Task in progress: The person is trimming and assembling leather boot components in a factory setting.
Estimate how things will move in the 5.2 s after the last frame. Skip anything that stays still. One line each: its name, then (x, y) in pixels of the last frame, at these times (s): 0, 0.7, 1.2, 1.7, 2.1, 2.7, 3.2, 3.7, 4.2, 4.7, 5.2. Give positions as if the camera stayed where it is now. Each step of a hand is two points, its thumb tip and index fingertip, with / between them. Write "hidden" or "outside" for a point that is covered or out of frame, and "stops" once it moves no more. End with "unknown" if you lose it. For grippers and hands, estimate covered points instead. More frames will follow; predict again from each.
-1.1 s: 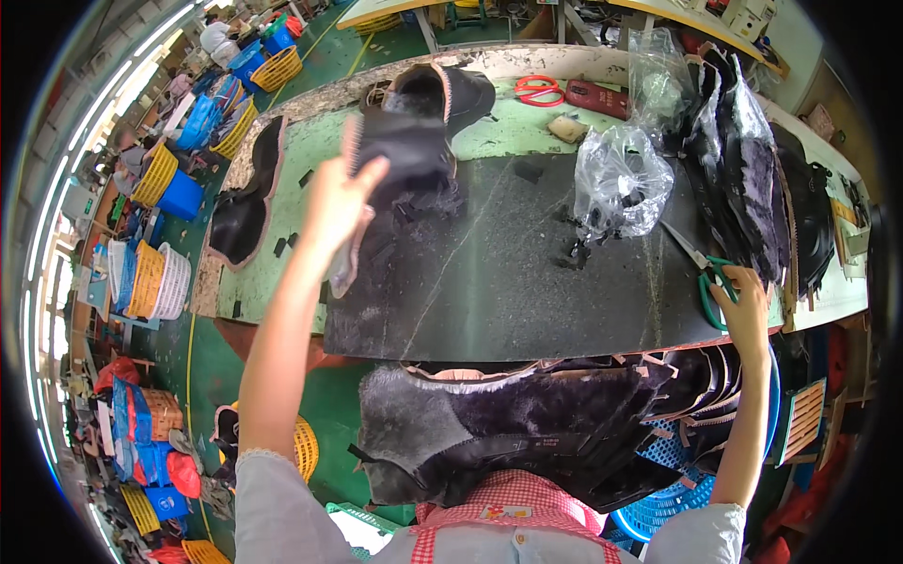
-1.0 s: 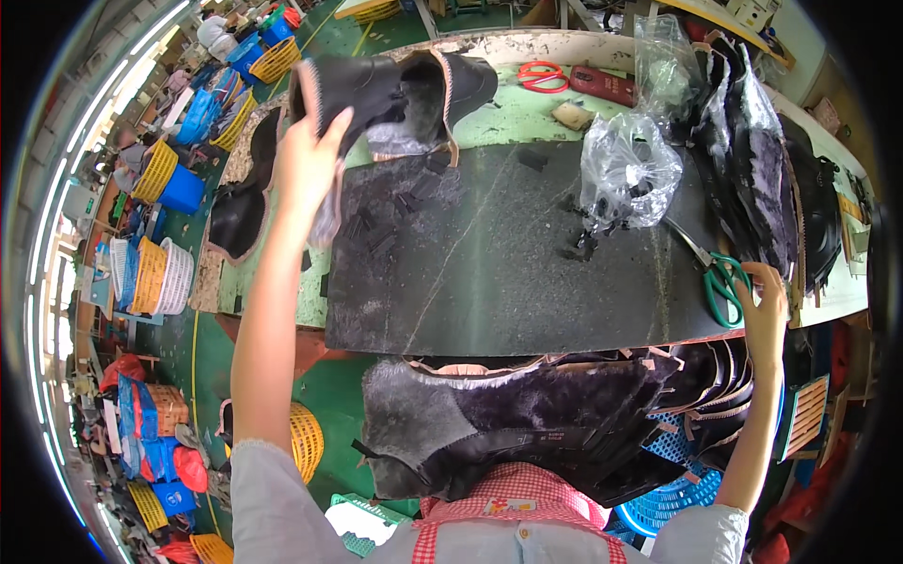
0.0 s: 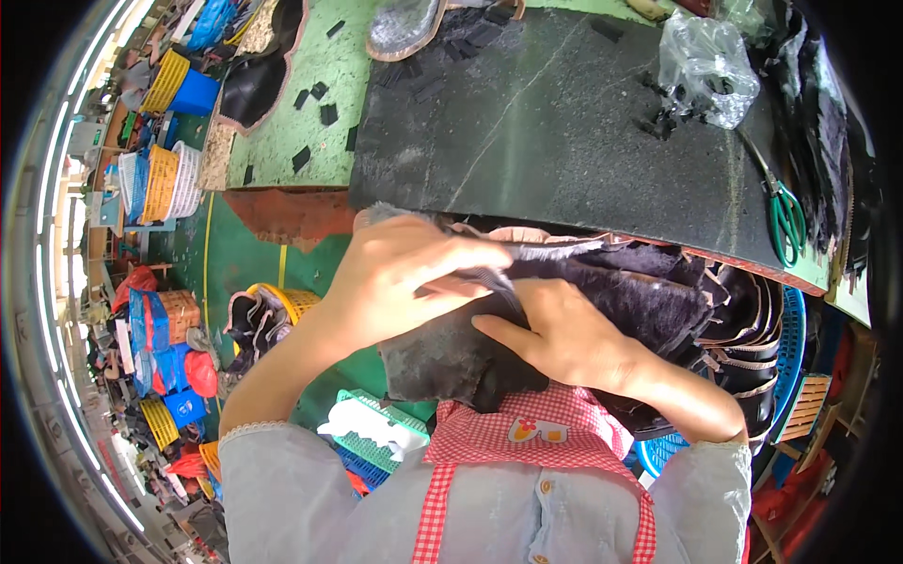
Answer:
fur-lined black boot upper with zipper: (501, 321) (554, 315) (532, 318) (519, 328) (526, 326) (528, 336) (532, 338) (545, 326) (520, 331) (518, 332) (509, 333)
small black zipper slider: hidden hidden (679, 127) (587, 274) (579, 282) (561, 272) (562, 285) (550, 288) (528, 289) (538, 285) (536, 293)
left hand: (470, 288)/(487, 256) (522, 279)/(520, 260) (506, 274)/(522, 250) (496, 298)/(529, 301) (513, 293)/(518, 286) (540, 285)/(531, 279) (544, 276)/(537, 274) (526, 272)/(523, 267) (511, 298)/(507, 288) (524, 282)/(519, 278) (518, 282)/(522, 276)
right hand: (481, 332)/(493, 304) (672, 155)/(671, 134) (678, 136)/(679, 128) (599, 276)/(580, 255) (585, 292)/(583, 267) (574, 283)/(577, 243) (579, 295)/(582, 255) (685, 303)/(699, 326) (585, 313)/(564, 229) (604, 299)/(581, 266) (554, 308)/(560, 297)

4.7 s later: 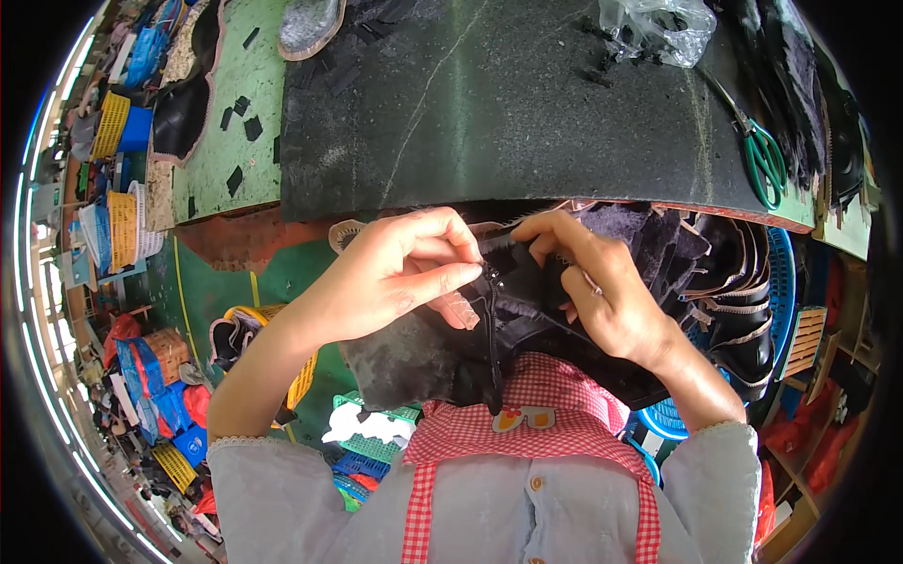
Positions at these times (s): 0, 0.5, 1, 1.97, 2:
fur-lined black boot upper with zipper: (483, 321) (473, 323) (473, 326) (462, 289) (461, 291)
left hand: (473, 273)/(466, 269) (468, 273)/(472, 264) (477, 286)/(481, 272) (442, 208)/(433, 180) (446, 215)/(436, 180)
right hand: (568, 275)/(537, 242) (514, 293)/(519, 279) (510, 291)/(512, 273) (512, 335)/(513, 323) (513, 324)/(516, 311)

